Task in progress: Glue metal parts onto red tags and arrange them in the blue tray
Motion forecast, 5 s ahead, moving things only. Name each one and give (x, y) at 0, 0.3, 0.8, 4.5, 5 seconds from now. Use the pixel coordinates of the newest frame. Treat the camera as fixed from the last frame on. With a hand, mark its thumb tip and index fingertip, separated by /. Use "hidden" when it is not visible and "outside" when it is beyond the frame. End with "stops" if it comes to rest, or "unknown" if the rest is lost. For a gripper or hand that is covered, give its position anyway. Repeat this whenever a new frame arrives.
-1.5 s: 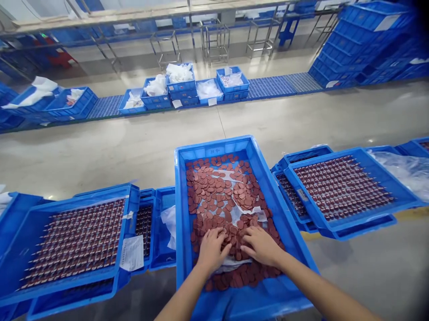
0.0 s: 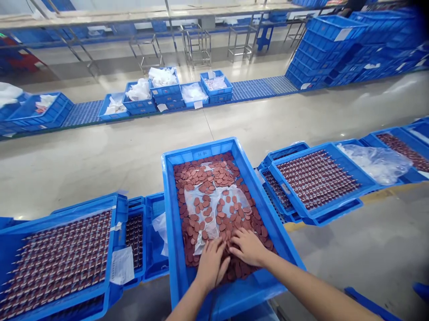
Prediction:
left hand: (226, 256)/(226, 241) (223, 256)/(221, 239) (209, 258)/(199, 255) unknown
right hand: (231, 246)/(231, 236) (233, 243)/(232, 230) (250, 244)/(255, 237) unknown

